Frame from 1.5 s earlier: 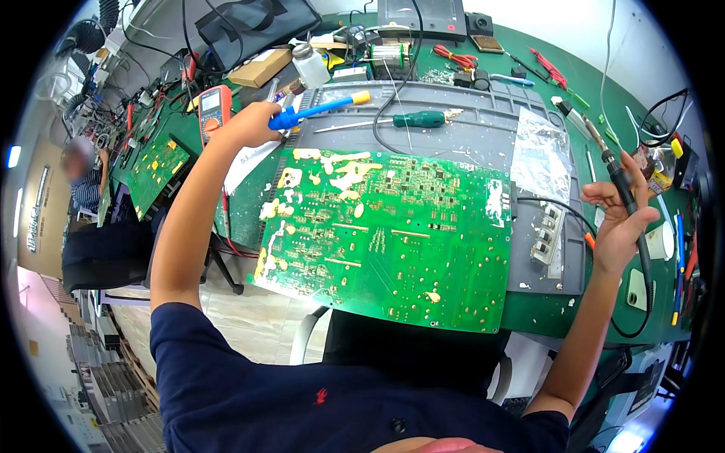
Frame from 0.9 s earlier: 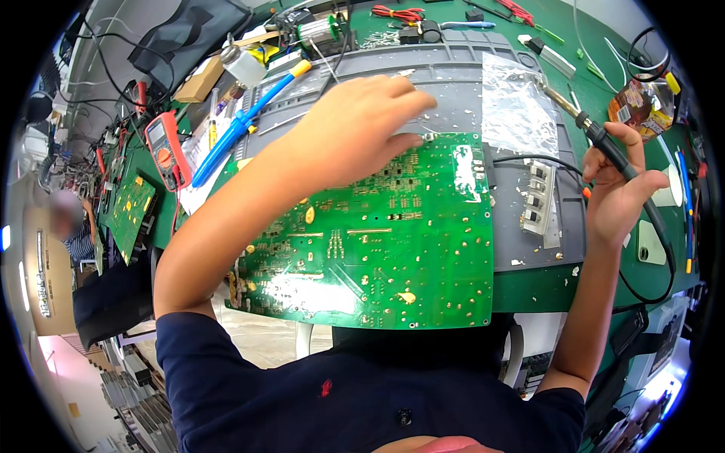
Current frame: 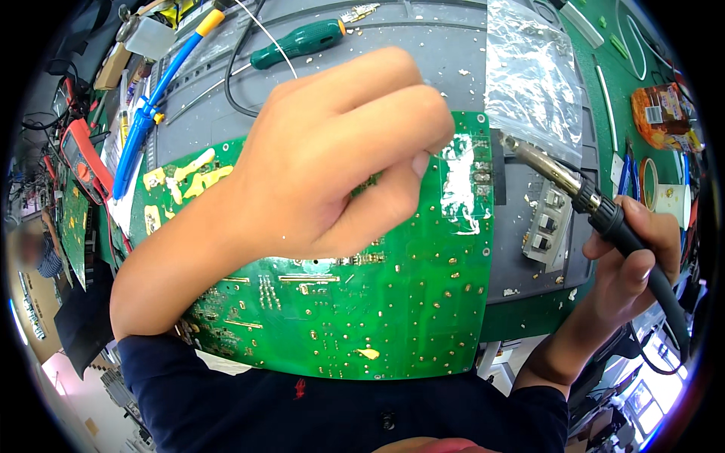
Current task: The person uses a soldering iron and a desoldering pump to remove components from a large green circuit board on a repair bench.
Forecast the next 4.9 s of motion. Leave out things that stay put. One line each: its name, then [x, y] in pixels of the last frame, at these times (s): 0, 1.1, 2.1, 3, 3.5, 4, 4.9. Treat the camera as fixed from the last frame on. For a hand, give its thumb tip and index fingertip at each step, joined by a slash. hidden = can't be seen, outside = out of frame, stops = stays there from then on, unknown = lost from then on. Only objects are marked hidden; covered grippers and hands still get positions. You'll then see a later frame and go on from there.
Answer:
black-handled soldering iron: [600, 213] [588, 240] [577, 242] [570, 244] [571, 245] [573, 243] [578, 240]
silver solder wire: [283, 57] [294, 61] [295, 56] [491, 168] [489, 168] [484, 169] [480, 163]
left hand: [394, 147]/[414, 138] [399, 174]/[417, 163] [398, 169]/[425, 160] [418, 175]/[445, 167] [422, 170]/[450, 161] [426, 168]/[451, 159] [430, 165]/[456, 156]
right hand: [646, 274]/[628, 197] [612, 293]/[624, 232] [599, 263]/[611, 243] [600, 269]/[606, 248] [604, 266]/[602, 249] [604, 262]/[604, 244] [613, 254]/[604, 250]

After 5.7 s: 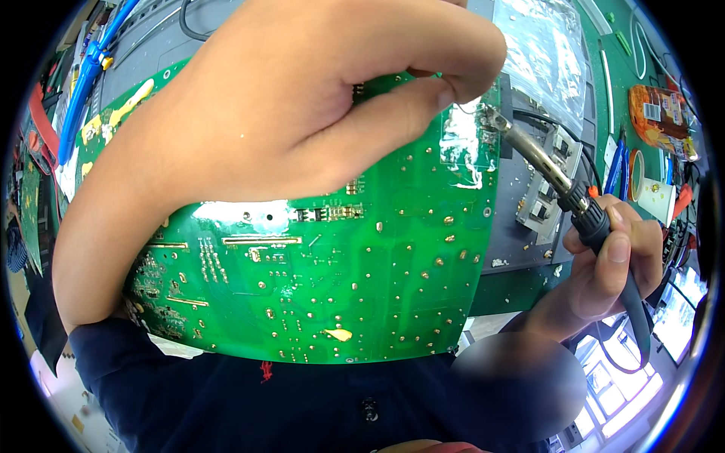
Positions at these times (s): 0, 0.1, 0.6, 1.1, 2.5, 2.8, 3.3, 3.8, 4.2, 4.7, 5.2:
black-handled soldering iron: [587, 215] [587, 215] [586, 216] [578, 209] [577, 186] [575, 191] [573, 198] [571, 205] [568, 206] [572, 213] [580, 221]
blue desoldering pump: [91, 67] [91, 67] [91, 67] [91, 67] [113, 17] [106, 45] [89, 48] hidden hidden hidden [106, 32]
silver solder wire: [467, 111] [467, 111] [463, 74] [429, 24] outside stops
left hand: [457, 84]/[498, 76] [457, 80]/[493, 70] [427, 38]/[462, 23] [408, 21]/outside [110, 26]/[104, 6] [117, 57]/[108, 26] [103, 53]/[94, 27] unknown
right hand: [624, 233]/[612, 227] [622, 235]/[611, 226] [621, 237]/[611, 225] [607, 221]/[601, 216] [601, 201]/[594, 210] [600, 201]/[594, 208] [601, 208]/[592, 215] [597, 217]/[592, 222] [594, 217]/[592, 226] [601, 228]/[593, 218] [608, 236]/[603, 223]

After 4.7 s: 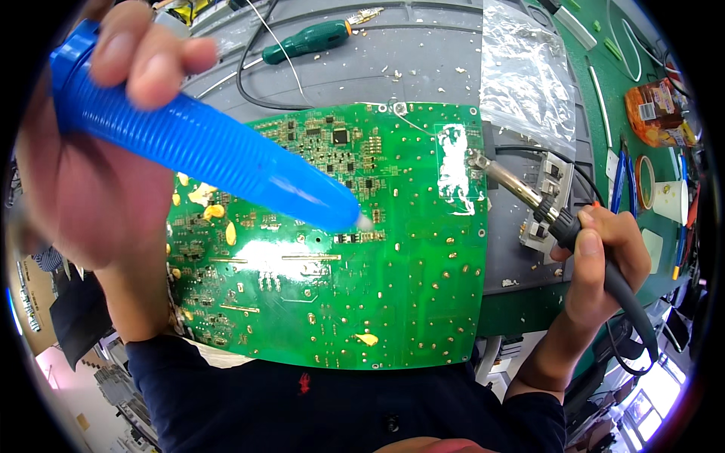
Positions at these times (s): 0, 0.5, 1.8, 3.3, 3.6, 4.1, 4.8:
blue desoldering pump: [147, 122] [209, 105] [261, 107] [250, 102] [209, 69] [97, 35] hidden
right hand: [589, 232]/[584, 227] [595, 238]/[594, 229] [602, 233]/[597, 232] [599, 229]/[593, 229] [590, 229]/[588, 230] [581, 216]/[577, 228] [584, 216]/[579, 227]

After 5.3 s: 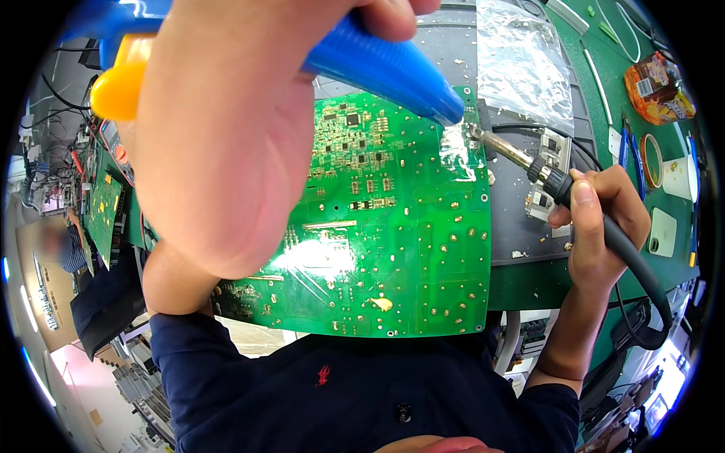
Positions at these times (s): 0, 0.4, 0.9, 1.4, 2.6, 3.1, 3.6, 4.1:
blue desoldering pump: [334, 48] [354, 60] [212, 34] [246, 15] outside [317, 11] [290, 19] [220, 46]
left hand: [212, 9]/outside [229, 2]/outside [258, 11]/outside [108, 130]/outside [88, 232]/outside [170, 199]/outside [70, 250]/outside outside/[368, 29]
right hand: [582, 179]/[577, 191] [582, 178]/[577, 192] [579, 178]/[575, 193] [570, 186]/[569, 199] [574, 193]/[572, 198] [571, 197]/[571, 198] [567, 193]/[568, 201] [569, 190]/[565, 195]

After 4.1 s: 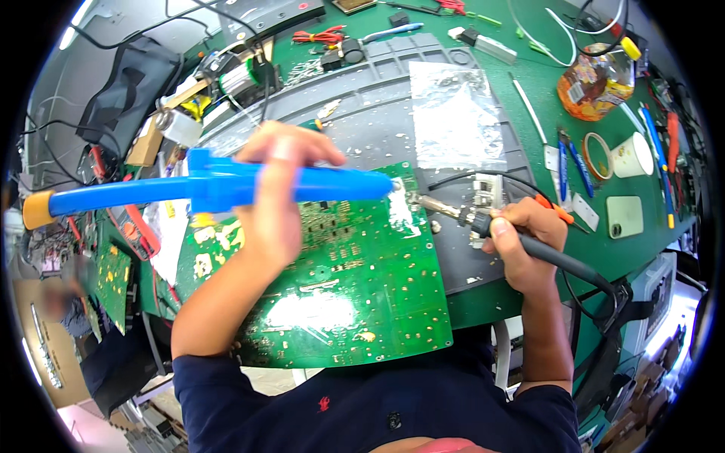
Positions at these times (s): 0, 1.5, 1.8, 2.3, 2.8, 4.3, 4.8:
black-handled soldering iron: [481, 223] [524, 220] [525, 222] [546, 205] [544, 198] [552, 128] [529, 167]
blue desoldering pump: [232, 185] [278, 188] [275, 191] [272, 189] [261, 177] [265, 166] hidden
left hand: [294, 137]/[320, 155] [278, 146]/[327, 118] [280, 144]/[327, 121] [279, 131]/[331, 118] [283, 103]/[331, 111] [275, 96]/[333, 111] unknown
right hand: [499, 221]/[498, 225] [552, 222]/[541, 211] [554, 221]/[542, 209] [574, 215]/[563, 191] [576, 207]/[561, 188] [574, 112]/[553, 107] [558, 140]/[534, 140]

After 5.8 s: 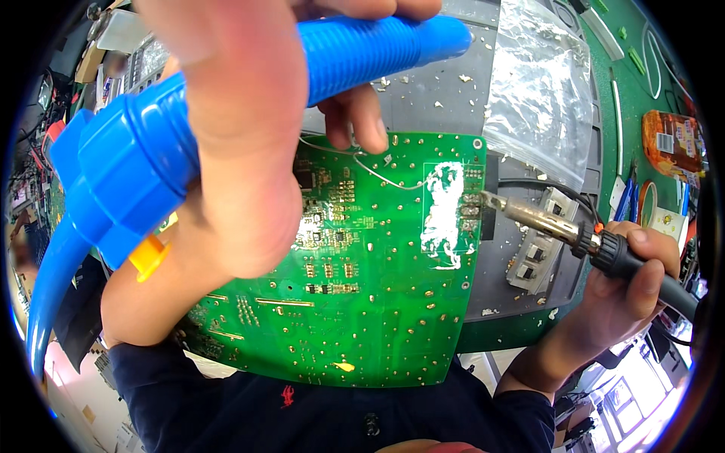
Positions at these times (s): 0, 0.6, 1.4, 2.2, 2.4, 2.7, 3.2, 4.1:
black-handled soldering iron: [612, 254] [661, 259] [562, 298] [550, 305] [546, 306] [544, 305] [606, 299] [537, 312]
right hand: [661, 286]/[637, 229] [661, 324]/[671, 248] [597, 338]/[594, 297] [576, 343]/[582, 301] [572, 339]/[578, 302] [569, 334]/[577, 301] [604, 365]/[634, 305] [525, 358]/[558, 334]

